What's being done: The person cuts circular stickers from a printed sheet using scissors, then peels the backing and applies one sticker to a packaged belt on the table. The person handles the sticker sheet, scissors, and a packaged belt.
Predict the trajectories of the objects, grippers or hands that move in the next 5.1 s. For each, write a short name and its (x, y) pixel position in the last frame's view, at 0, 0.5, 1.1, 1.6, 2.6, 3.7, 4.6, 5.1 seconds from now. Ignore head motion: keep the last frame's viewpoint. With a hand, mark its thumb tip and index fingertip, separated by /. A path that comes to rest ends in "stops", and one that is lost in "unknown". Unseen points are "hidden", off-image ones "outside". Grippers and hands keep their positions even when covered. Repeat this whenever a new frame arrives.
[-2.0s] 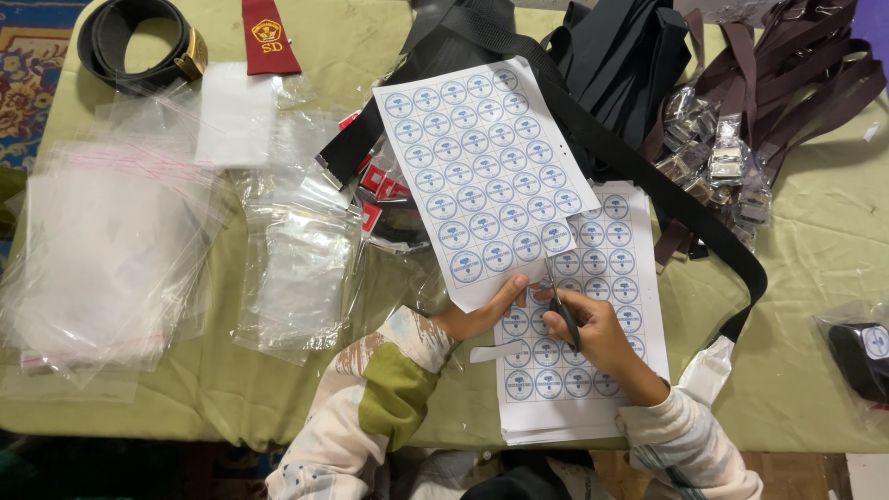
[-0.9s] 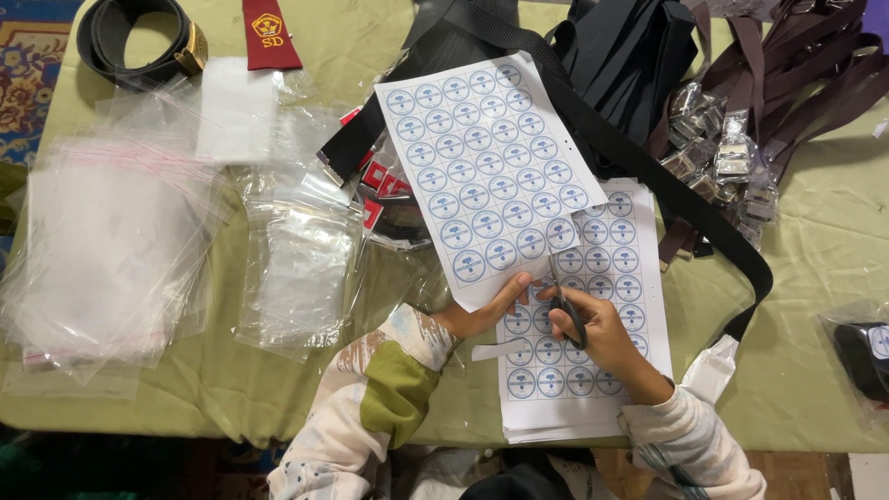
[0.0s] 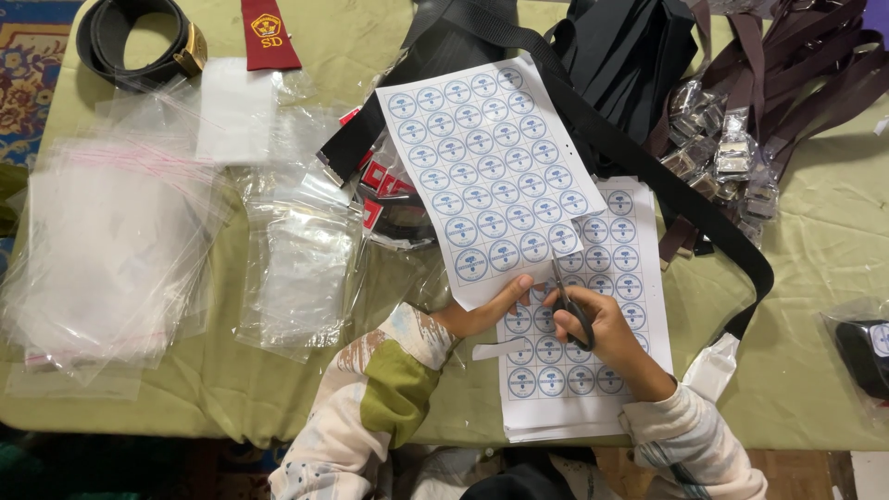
printed sheet of round blue stickers: (490, 175) (491, 180) (491, 180) (492, 180) (488, 180) (497, 187) (505, 188) (506, 188)
single round blue-and-white sticker: (563, 239) (564, 246) (564, 245) (564, 244) (564, 245) (570, 254) (579, 254) (580, 252)
left hand: (534, 278)/(523, 302) (547, 280)/(530, 298) (548, 284)/(531, 303) (544, 279)/(529, 306) (543, 275)/(528, 259) (556, 293)/(544, 288) (553, 283)/(547, 282) (547, 285)/(520, 229)
right hand: (553, 315)/(546, 303) (556, 312)/(545, 305) (555, 310)/(545, 302) (555, 311)/(545, 304) (559, 311)/(559, 286) (559, 308)/(554, 275) (559, 308)/(556, 288) (558, 307)/(552, 296)

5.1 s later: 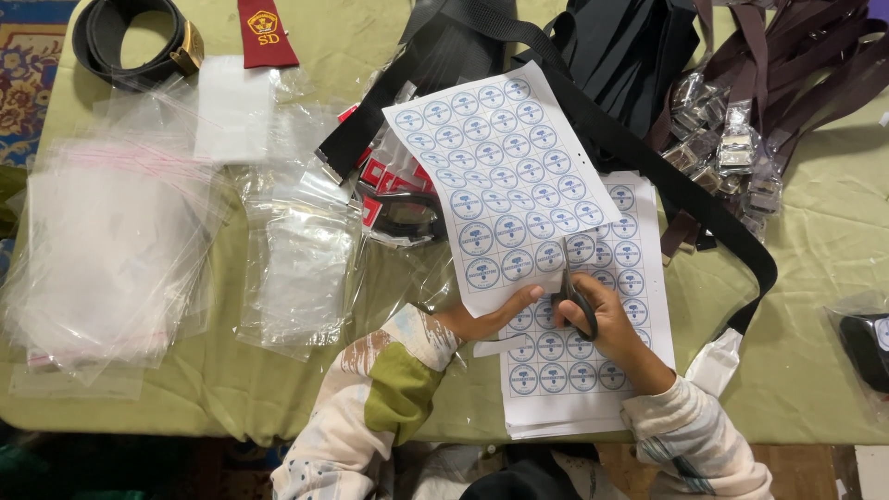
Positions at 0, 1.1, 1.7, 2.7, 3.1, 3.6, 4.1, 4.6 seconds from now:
black-handled scissors: (571, 289) (570, 290) (568, 289) (565, 286) (619, 265) (619, 271) (613, 274) (608, 272)
printed sheet of round blue stickers: (506, 185) (504, 184) (503, 184) (498, 182) (514, 182) (523, 196) stops
left hand: (548, 282)/(520, 226) (549, 287)/(530, 236) (550, 285)/(532, 238) (542, 271)/(536, 282) (530, 263)/(508, 304) (549, 287)/(535, 314) (550, 279)/(537, 310) (524, 263)/(515, 302)
right hand: (560, 303)/(553, 292) (560, 302)/(552, 291) (557, 302)/(549, 288) (554, 303)/(548, 286) (598, 274)/(608, 236) (583, 274)/(609, 249) (578, 280)/(599, 259) (574, 280)/(594, 260)

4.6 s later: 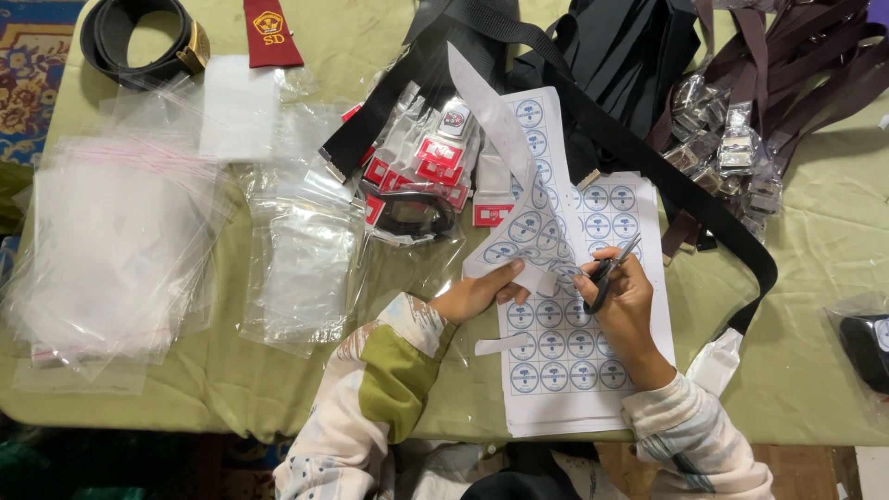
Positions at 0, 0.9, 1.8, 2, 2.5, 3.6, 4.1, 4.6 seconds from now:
black-handled scissors: (610, 269) (587, 287) (562, 304) (576, 293) (622, 286) (720, 259) (593, 292) (572, 293)
printed sheet of round blue stickers: (532, 194) (528, 198) (545, 191) (523, 168) (572, 253) (594, 271) stops
single round blue-and-white sticker: hidden hidden hidden hidden hidden (678, 236) (546, 286) (527, 280)
left hand: (526, 259)/(518, 298) (531, 266)/(520, 303) (499, 246)/(510, 307) (475, 229)/(508, 270) (479, 271)/(516, 276) (513, 259)/(493, 201) (551, 297)/(544, 284) (528, 274)/(528, 275)
right hand: (577, 277)/(596, 257) (556, 297)/(569, 266) (538, 307)/(547, 275) (552, 309)/(567, 256) (576, 292)/(572, 290) (679, 247)/(711, 234) (555, 295)/(571, 277) (560, 302)/(542, 286)

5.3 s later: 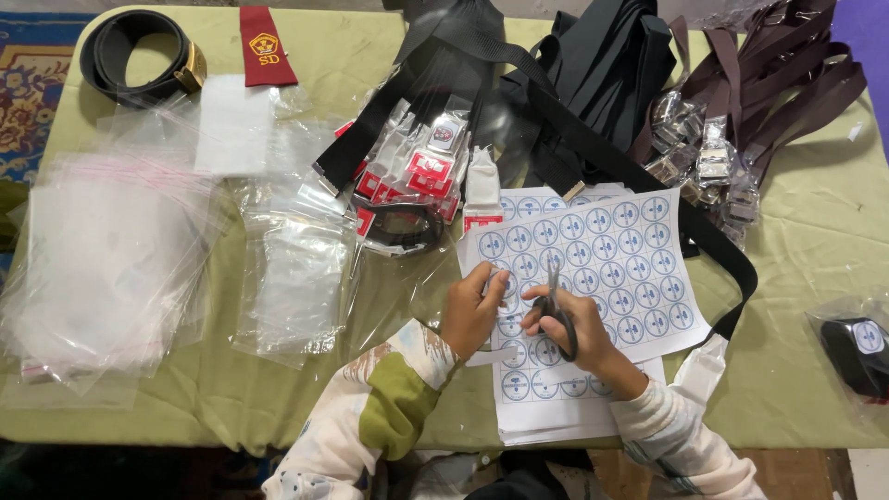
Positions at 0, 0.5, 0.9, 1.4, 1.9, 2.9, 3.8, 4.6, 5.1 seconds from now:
left hand: (500, 272)/(501, 290) (506, 278)/(504, 303) (507, 278)/(506, 303) (508, 279)/(510, 298) (509, 279)/(512, 298) (504, 272)/(509, 292) (498, 265)/(504, 276) (517, 276)/(510, 303) (521, 282)/(520, 302)
right hand: (538, 323)/(524, 299) (526, 333)/(519, 315) (525, 332)/(517, 311) (526, 333)/(519, 321) (523, 327)/(519, 323) (528, 329)/(516, 312) stops

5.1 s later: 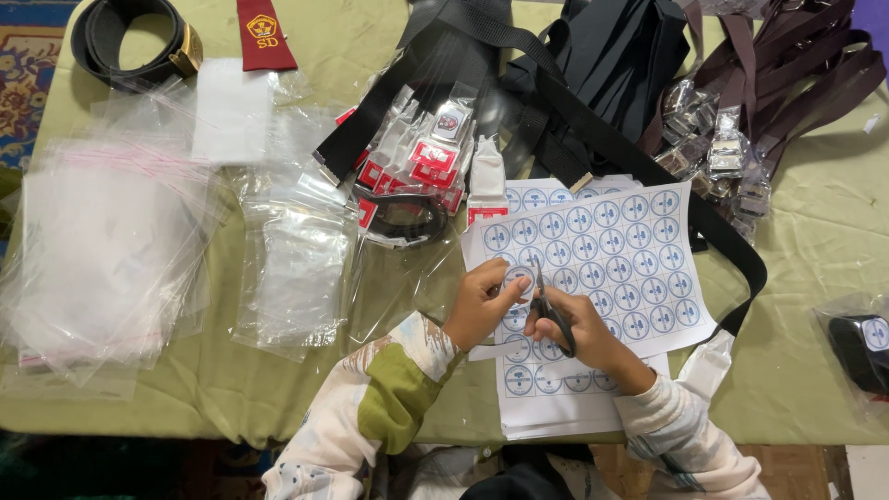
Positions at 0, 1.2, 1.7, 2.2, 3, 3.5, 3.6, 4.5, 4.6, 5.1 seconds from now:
single round blue-and-white sticker: (518, 282) (516, 280) (515, 278) (513, 275) (504, 270) (491, 255) (496, 259) (514, 284) stops
left hand: (525, 276)/(523, 297) (523, 274)/(522, 296) (520, 270)/(512, 296) (518, 267)/(506, 295) (516, 269)/(514, 269) (503, 249)/(504, 258) (500, 254)/(509, 273) (530, 281)/(527, 300) (530, 280)/(526, 300) (526, 272)/(517, 299)
right hand: (534, 323)/(519, 305) (532, 321)/(520, 303) (535, 321)/(522, 302) (538, 320)/(522, 301) (536, 321)/(520, 300) (536, 329)/(516, 302) (534, 333)/(515, 304) (530, 325)/(524, 323) (530, 325)/(524, 324) (531, 325)/(521, 310)

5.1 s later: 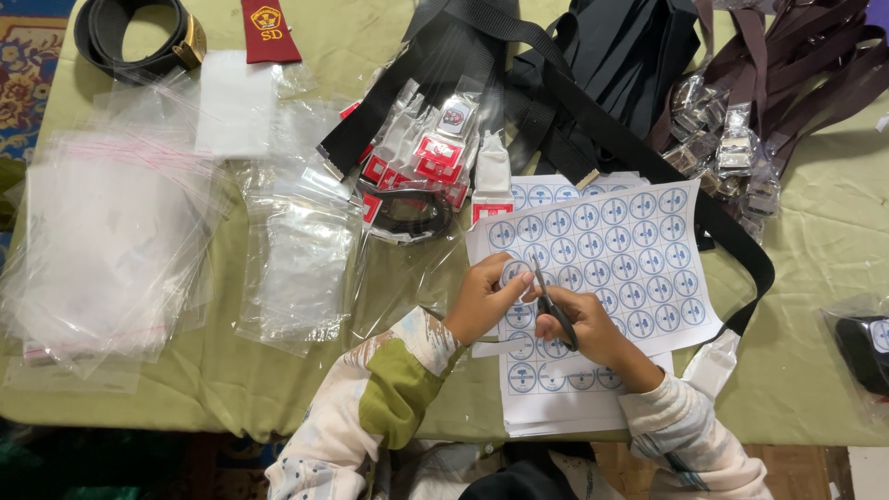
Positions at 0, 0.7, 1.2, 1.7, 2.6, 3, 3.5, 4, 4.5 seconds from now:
single round blue-and-white sticker: (517, 276) (515, 273) (511, 268) (505, 261) (515, 264) stops
left hand: (531, 268)/(522, 295) (528, 267)/(521, 292) (523, 265)/(522, 289) (506, 254)/(521, 278) (523, 254)/(516, 288) (530, 265)/(518, 297) (532, 269)/(518, 300) (528, 266)/(518, 297) (526, 262)/(519, 290)

